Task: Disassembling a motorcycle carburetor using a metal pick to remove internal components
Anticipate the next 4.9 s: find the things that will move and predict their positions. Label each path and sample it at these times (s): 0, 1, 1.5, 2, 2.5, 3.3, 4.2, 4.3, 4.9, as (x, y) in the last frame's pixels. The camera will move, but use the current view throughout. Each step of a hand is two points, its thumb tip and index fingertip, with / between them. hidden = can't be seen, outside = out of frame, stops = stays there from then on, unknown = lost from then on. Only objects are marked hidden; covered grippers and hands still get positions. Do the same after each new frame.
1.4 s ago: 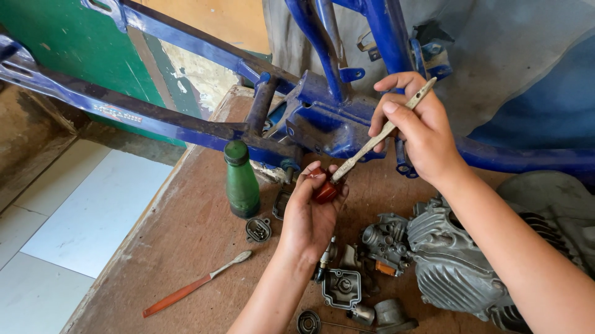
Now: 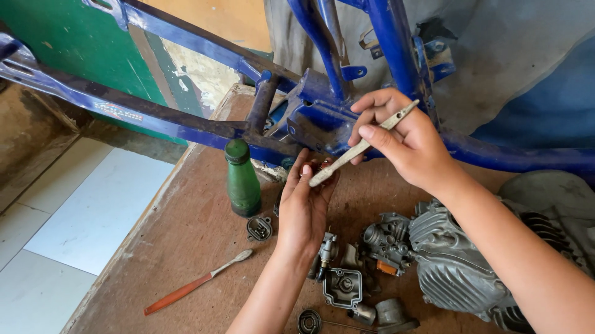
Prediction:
red carburetor float: (322, 169) (331, 187) (321, 173) (329, 179) stops
beige toothbrush: (364, 145) (383, 133) (374, 149) (374, 154) (372, 157) (370, 154) (371, 158) (373, 160) (374, 165)
left hand: (305, 168)/(305, 152) (322, 176)/(313, 153) (325, 168)/(315, 144) (333, 174)/(324, 155) (333, 172)/(324, 152) (335, 174)/(330, 158) stops
right hand: (364, 126)/(356, 105) (377, 105)/(371, 80) (349, 165)/(351, 157) (348, 170)/(348, 170) (349, 161)/(353, 165) (349, 164)/(348, 171) (344, 158)/(342, 159) (343, 163)/(341, 163) (348, 164)/(347, 165)

